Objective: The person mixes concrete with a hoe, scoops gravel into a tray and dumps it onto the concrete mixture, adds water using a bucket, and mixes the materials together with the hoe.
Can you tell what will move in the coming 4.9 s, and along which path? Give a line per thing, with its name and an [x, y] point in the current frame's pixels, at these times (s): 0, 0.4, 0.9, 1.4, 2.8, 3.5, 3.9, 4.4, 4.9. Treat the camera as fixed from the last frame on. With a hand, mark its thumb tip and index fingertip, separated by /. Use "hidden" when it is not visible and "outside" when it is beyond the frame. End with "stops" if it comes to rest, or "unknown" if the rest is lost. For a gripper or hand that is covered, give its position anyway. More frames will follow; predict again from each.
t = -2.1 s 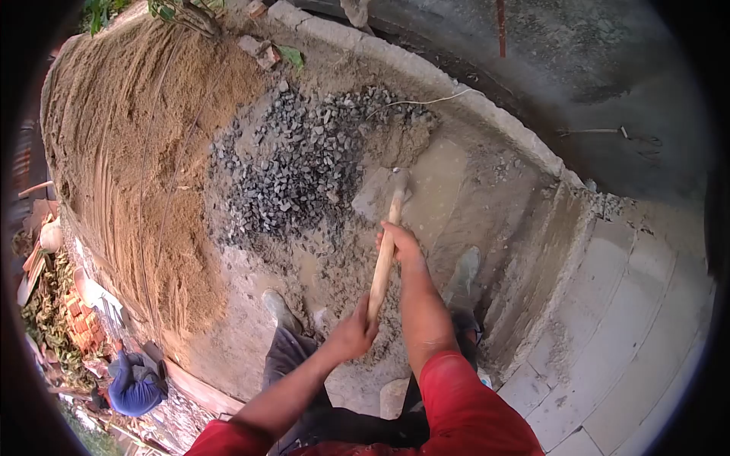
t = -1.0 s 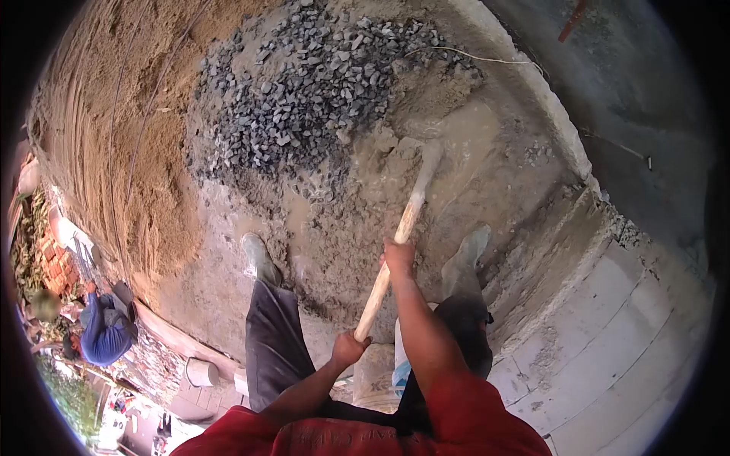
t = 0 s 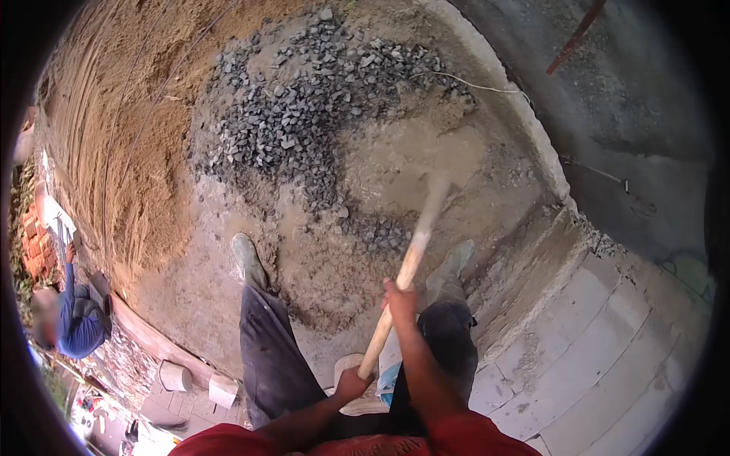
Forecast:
wooden-handled hoe: [411, 264] [434, 158] [430, 237] [426, 173] [430, 110] [406, 195] [435, 197] [423, 167] [387, 229]
left hand: [377, 375]/[368, 370] [376, 244]/[368, 240] [360, 322]/[350, 317] [360, 252]/[353, 249] [361, 183]/[355, 180] [369, 307]/[359, 305] [365, 268]/[361, 263] [380, 260]/[370, 260] [369, 333]/[360, 338]
right hand: [386, 280]/[393, 282] [419, 159]/[422, 160] [417, 236]/[420, 243] [411, 169]/[410, 180] [411, 108]/[424, 110] [391, 203]/[392, 213] [417, 192]/[422, 197] [410, 171]/[411, 175] [491, 158]/[501, 140]

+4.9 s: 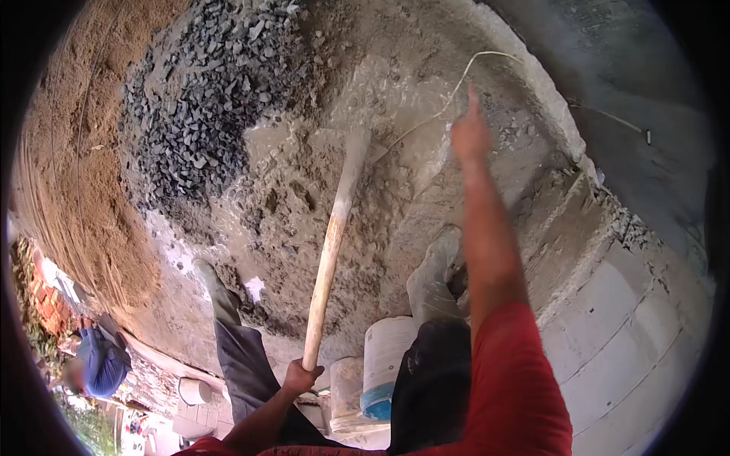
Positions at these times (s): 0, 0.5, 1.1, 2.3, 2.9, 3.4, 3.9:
wooden-handled hoe: [334, 236] [332, 238] [401, 213] [315, 220] [307, 239] [333, 131] [296, 192]
thin white cord: [449, 103] [621, 130] hidden hidden hidden hidden hidden
left hand: [324, 370]/[315, 376] [318, 368]/[309, 373] [313, 300]/[313, 288] [312, 359]/[304, 350] [330, 371]/[324, 364] [311, 293]/[308, 286] [319, 347]/[313, 348]
right hand: [462, 120]/[474, 89] [590, 154]/[603, 145] [363, 204]/[366, 217] [257, 257]/[279, 250] [294, 248]/[308, 243] [278, 148]/[324, 134] [284, 206]/[303, 197]

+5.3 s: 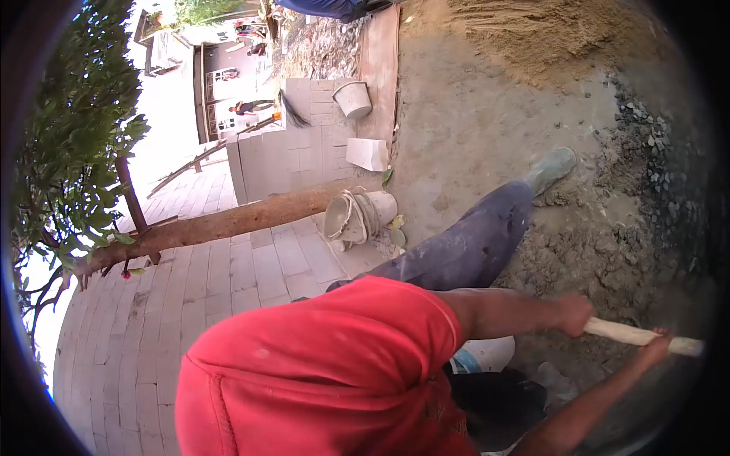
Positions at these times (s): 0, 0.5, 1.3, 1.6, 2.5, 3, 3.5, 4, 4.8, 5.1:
wooden-handled hoe: [673, 343] [578, 328] [662, 313] [587, 342] [554, 341] [700, 302] [590, 328] [705, 262] [639, 389] [659, 347]
left hand: [576, 328]/[579, 326] [479, 345]/[485, 342] [569, 334]/[568, 323] [483, 365]/[484, 350] [451, 354]/[452, 339] [625, 292]/[628, 279] [478, 352]/[480, 340] [616, 300]/[613, 287] [547, 380]/[551, 366] [577, 357]/[577, 344]
right hand: [671, 327]/[665, 331] [578, 316]/[572, 321] [655, 305]/[652, 308] [577, 331]/[576, 335] [543, 325]/[545, 329] [698, 286]/[696, 291] [578, 321]/[584, 325] [699, 249]/[699, 257] [639, 379]/[636, 382] [656, 334]/[653, 336]

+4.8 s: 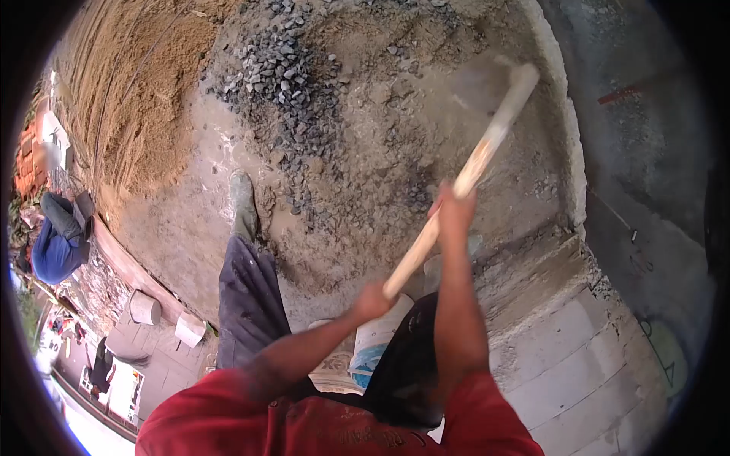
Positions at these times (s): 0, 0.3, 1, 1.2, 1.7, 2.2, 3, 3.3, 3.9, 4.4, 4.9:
wooden-handled hoe: [470, 176] [430, 141] [370, 51] [292, 105] [344, 258] [243, 116] [197, 110] [250, 213] [497, 180] [376, 244] [346, 225]
left hand: [400, 295]/[390, 286] [383, 260]/[373, 254] [322, 223]/[317, 213] [297, 249]/[290, 246] [344, 389]/[337, 381] [276, 254]/[272, 253] [255, 241]/[253, 246] [312, 313]/[324, 308] [440, 283]/[424, 274] [314, 343]/[306, 330] [290, 349]/[283, 334]
right hand: [445, 182]/[452, 184] [414, 144]/[415, 148] [322, 66]/[357, 60] [277, 123]/[291, 119] [329, 273]/[337, 270] [234, 135]/[247, 125] [185, 128]/[199, 112] [252, 223]/[261, 209] [485, 170]/[489, 172] [358, 242]/[359, 246] [315, 233]/[328, 233]

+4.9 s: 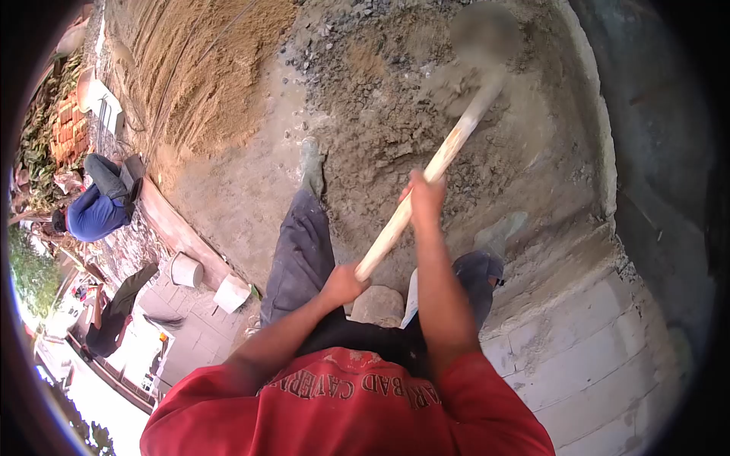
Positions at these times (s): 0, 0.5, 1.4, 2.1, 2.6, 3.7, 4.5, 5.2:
wooden-handled hoe: [436, 169] [390, 192] [448, 208] [410, 229] [144, 236] [218, 265] [372, 232] [334, 293]
left hand: [370, 282]/[363, 270] [380, 305]/[371, 307] [397, 289]/[393, 281] [326, 357]/[326, 338] [183, 343]/[193, 335] [200, 297]/[208, 280] [443, 224]/[451, 221] [360, 273]/[366, 268]
right hand: [413, 172]/[422, 173] [377, 204]/[386, 202] [434, 208]/[434, 211] [411, 188]/[420, 185] [169, 206]/[179, 200] [239, 250]/[242, 246] [383, 233]/[375, 222] [337, 288]/[338, 283]

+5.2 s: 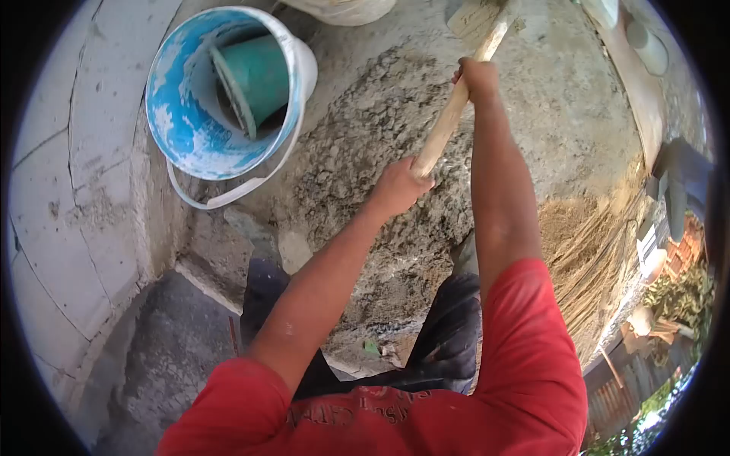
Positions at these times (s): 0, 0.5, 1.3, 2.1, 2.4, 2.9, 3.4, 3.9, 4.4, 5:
wooden-handled hoe: [470, 75] [380, 241] [465, 219] [428, 90] [344, 175] [398, 277] [417, 210] [412, 218] [308, 226] [477, 132]
left hand: [431, 183]/[420, 170] [352, 365]/[340, 353] [420, 310]/[411, 308] [380, 208]/[368, 189] [305, 300]/[297, 284] [379, 401]/[366, 385] [373, 322]/[366, 308] [354, 344]/[346, 330] [293, 338]/[283, 329] [410, 243]/[400, 224]
right hand: [459, 62]/[459, 74] [366, 248]/[370, 250] [456, 210]/[470, 212] [423, 70]/[419, 82] [330, 176]/[331, 182] [385, 285]/[393, 280] [405, 207]/[412, 211] [396, 222]/[404, 223] [299, 225]/[303, 230] [466, 121]/[463, 129]

